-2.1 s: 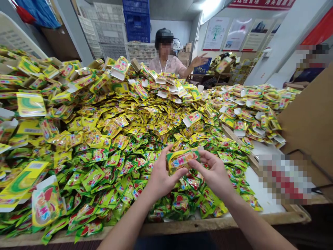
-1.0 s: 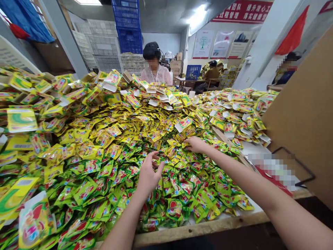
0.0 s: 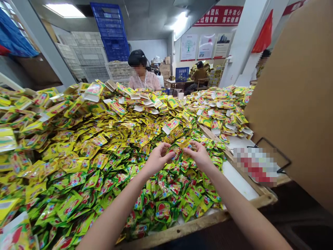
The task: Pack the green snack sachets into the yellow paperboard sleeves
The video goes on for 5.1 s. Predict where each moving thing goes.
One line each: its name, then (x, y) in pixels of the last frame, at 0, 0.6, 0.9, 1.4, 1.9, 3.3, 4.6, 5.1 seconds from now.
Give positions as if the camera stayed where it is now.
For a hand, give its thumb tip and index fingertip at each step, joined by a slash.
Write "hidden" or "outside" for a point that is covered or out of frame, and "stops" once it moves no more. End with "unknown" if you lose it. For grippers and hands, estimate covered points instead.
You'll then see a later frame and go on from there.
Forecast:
yellow paperboard sleeve: (171, 126) (173, 125) (174, 125) (168, 146) (162, 171) (158, 175) (173, 168) hidden
bunch of green and yellow snack sachets: (178, 147) (190, 147) (194, 142) (175, 156) (175, 154) (160, 163) hidden hidden
left hand: (176, 152)/(173, 149) (174, 136)/(173, 129) (169, 133)/(173, 126) (163, 153)/(163, 149) (161, 177)/(156, 163) (158, 175)/(153, 166) (163, 176)/(163, 166) (154, 168)/(148, 157)
right hand: (182, 148)/(186, 145) (186, 146)/(188, 147) (191, 141)/(192, 143) (171, 162)/(169, 156) (174, 159)/(176, 153) (157, 171)/(157, 163) (172, 164)/(181, 150) (198, 114)/(196, 120)

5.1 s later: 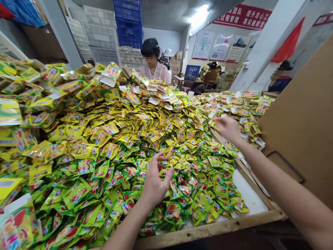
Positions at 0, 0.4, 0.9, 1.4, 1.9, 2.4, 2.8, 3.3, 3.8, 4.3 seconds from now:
yellow paperboard sleeve: hidden hidden hidden hidden (164, 103) (177, 113) (186, 149) (173, 164) (177, 169) (174, 168)
bunch of green and yellow snack sachets: hidden (194, 142) (203, 148) (198, 148) (206, 145) (206, 147) (189, 163) (201, 157) (186, 161) hidden
left hand: (170, 167)/(164, 154) (166, 161)/(165, 156) (190, 150)/(187, 146) (195, 147)/(188, 147) (170, 110)/(161, 104) (171, 114)/(170, 118) (183, 155)/(177, 144) (174, 171)/(168, 159) (178, 177)/(173, 165) (172, 175)/(170, 165)
right hand: (220, 117)/(215, 123) (194, 131)/(195, 128) (205, 143)/(205, 146) (205, 143)/(202, 148) (208, 143)/(203, 147) (210, 146)/(202, 146) (188, 164)/(183, 158) (200, 160)/(197, 154) (179, 170)/(178, 160) (167, 184)/(169, 177)

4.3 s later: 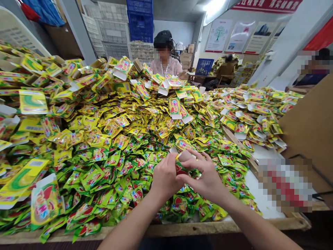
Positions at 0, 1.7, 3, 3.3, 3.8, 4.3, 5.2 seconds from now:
yellow paperboard sleeve: (184, 144) (184, 144) hidden hidden (190, 151) (183, 156) (178, 161)
bunch of green and yellow snack sachets: hidden hidden (222, 142) (213, 144) (231, 143) (211, 145) (188, 151)
left hand: (180, 170)/(179, 160) (179, 158)/(175, 147) (203, 148)/(200, 146) (205, 146)/(202, 143) (193, 157)/(196, 143) (190, 161)/(180, 148) (184, 167)/(172, 156)

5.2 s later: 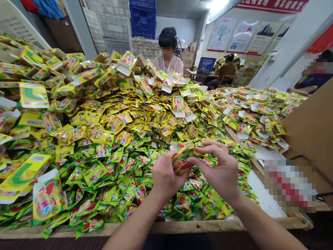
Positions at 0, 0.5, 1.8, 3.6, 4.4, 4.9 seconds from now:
yellow paperboard sleeve: (180, 147) (180, 147) (180, 147) (190, 140) (189, 154) (189, 158)
bunch of green and yellow snack sachets: hidden hidden (210, 139) (198, 157) (206, 149) (200, 149)
left hand: (189, 165)/(177, 154) (193, 170)/(181, 152) (171, 150)/(171, 147) (192, 141)/(190, 142) (184, 160)/(185, 147) (187, 163)/(187, 149)
right hand: (190, 156)/(195, 152) (187, 165)/(186, 165) (217, 121)/(216, 117) (195, 162)/(192, 155) (199, 154)/(197, 149) (201, 152)/(203, 147)

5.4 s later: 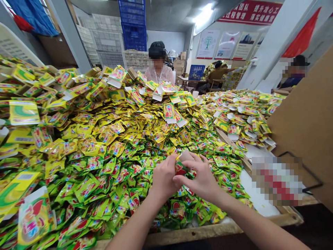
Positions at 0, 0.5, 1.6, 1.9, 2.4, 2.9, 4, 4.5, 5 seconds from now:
yellow paperboard sleeve: (182, 163) (180, 158) (259, 89) hidden hidden hidden hidden hidden hidden
yellow paperboard sleeve: (169, 112) (169, 112) (169, 112) (169, 112) (169, 112) (169, 112) (177, 118) (181, 164) (183, 174)
bunch of green and yellow snack sachets: hidden hidden hidden hidden (205, 146) (200, 147) (207, 149) (205, 156) (196, 163)
left hand: (180, 171)/(178, 159) (180, 161)/(172, 151) (170, 153)/(160, 143) (165, 152)/(157, 144) (182, 145)/(180, 141) (190, 146)/(186, 147) (179, 124)/(176, 114) (184, 166)/(177, 157) (181, 175)/(177, 163)
right hand: (173, 175)/(178, 173) (183, 160)/(179, 159) (232, 112)/(226, 111) (191, 143)/(192, 141) (202, 146)/(202, 144) (207, 146)/(205, 149) (210, 143)/(211, 147) (202, 160)/(200, 154) (189, 165)/(194, 169)

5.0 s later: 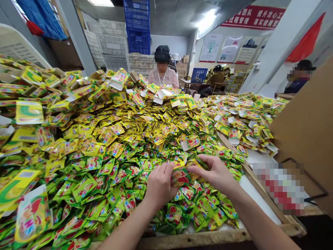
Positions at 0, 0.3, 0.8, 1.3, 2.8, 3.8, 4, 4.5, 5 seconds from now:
yellow paperboard sleeve: (181, 177) (181, 175) (177, 172) (180, 171) (219, 142) hidden hidden hidden hidden
yellow paperboard sleeve: (191, 142) (191, 142) (191, 142) (191, 142) (191, 142) (191, 142) (191, 142) (191, 142) (198, 150)
bunch of green and yellow snack sachets: (193, 167) (191, 159) hidden hidden hidden hidden hidden hidden hidden
bunch of green and yellow snack sachets: hidden hidden hidden hidden hidden hidden (202, 136) (192, 161) (221, 156)
left hand: (178, 178)/(175, 165) (181, 180)/(173, 165) (180, 177)/(172, 164) (178, 179)/(173, 161) (183, 182)/(175, 160) (169, 159)/(167, 155) (172, 157)/(169, 154) (179, 164)/(182, 164) (196, 160)/(195, 152)
right hand: (186, 168)/(191, 172) (182, 162)/(185, 159) (184, 166)/(181, 165) (175, 175)/(176, 173) (220, 141)/(222, 138) (194, 137)/(192, 132) (201, 134)/(199, 135) (195, 157)/(195, 159) (222, 151)/(216, 153)

